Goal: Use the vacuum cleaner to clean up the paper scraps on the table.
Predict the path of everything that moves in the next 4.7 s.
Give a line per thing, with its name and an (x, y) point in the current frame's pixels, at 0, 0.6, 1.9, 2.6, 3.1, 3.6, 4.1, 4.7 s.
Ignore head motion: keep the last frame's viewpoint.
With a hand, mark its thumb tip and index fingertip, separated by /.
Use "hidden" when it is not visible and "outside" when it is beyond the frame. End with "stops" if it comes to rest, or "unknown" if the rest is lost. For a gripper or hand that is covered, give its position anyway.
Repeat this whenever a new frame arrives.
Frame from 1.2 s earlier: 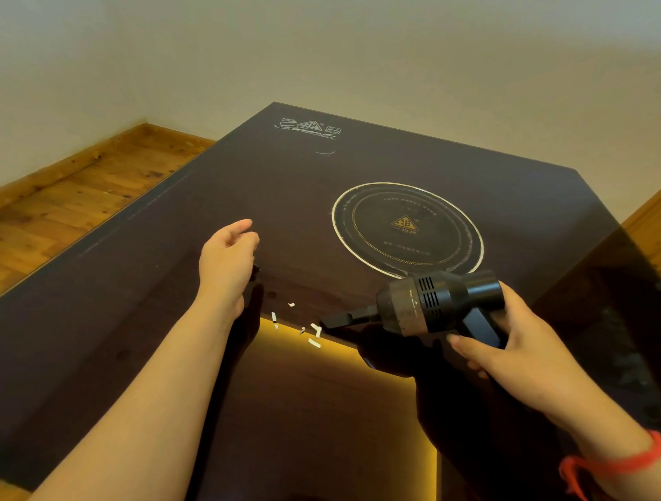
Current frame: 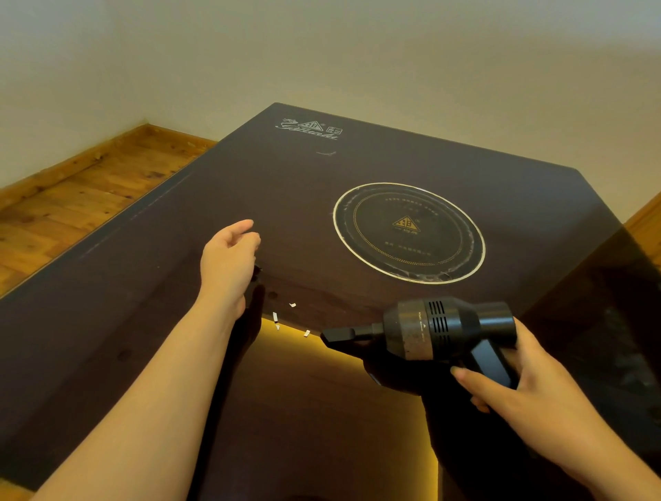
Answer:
black handheld vacuum cleaner: (438, 330) (418, 315) (376, 283) (383, 294) (417, 311) (465, 296) (459, 289) (453, 289)
right hand: (446, 371)/(462, 313) (429, 355)/(445, 298) (389, 316)/(409, 260) (399, 329)/(423, 255) (429, 353)/(478, 285) (472, 335)/(527, 302) (462, 330)/(514, 300) (458, 325)/(502, 296)

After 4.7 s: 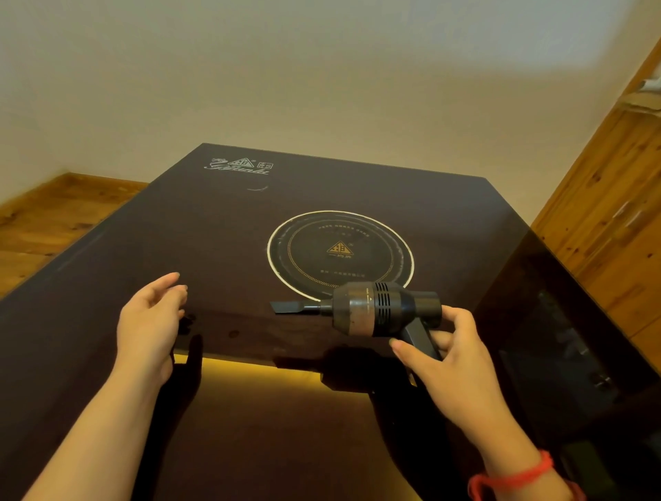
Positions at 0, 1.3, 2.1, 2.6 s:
black handheld vacuum cleaner: (380, 310) (379, 311) (358, 311) (363, 308)
right hand: (389, 344)/(423, 309) (387, 344)/(422, 309) (367, 337)/(404, 310) (368, 335)/(403, 306)

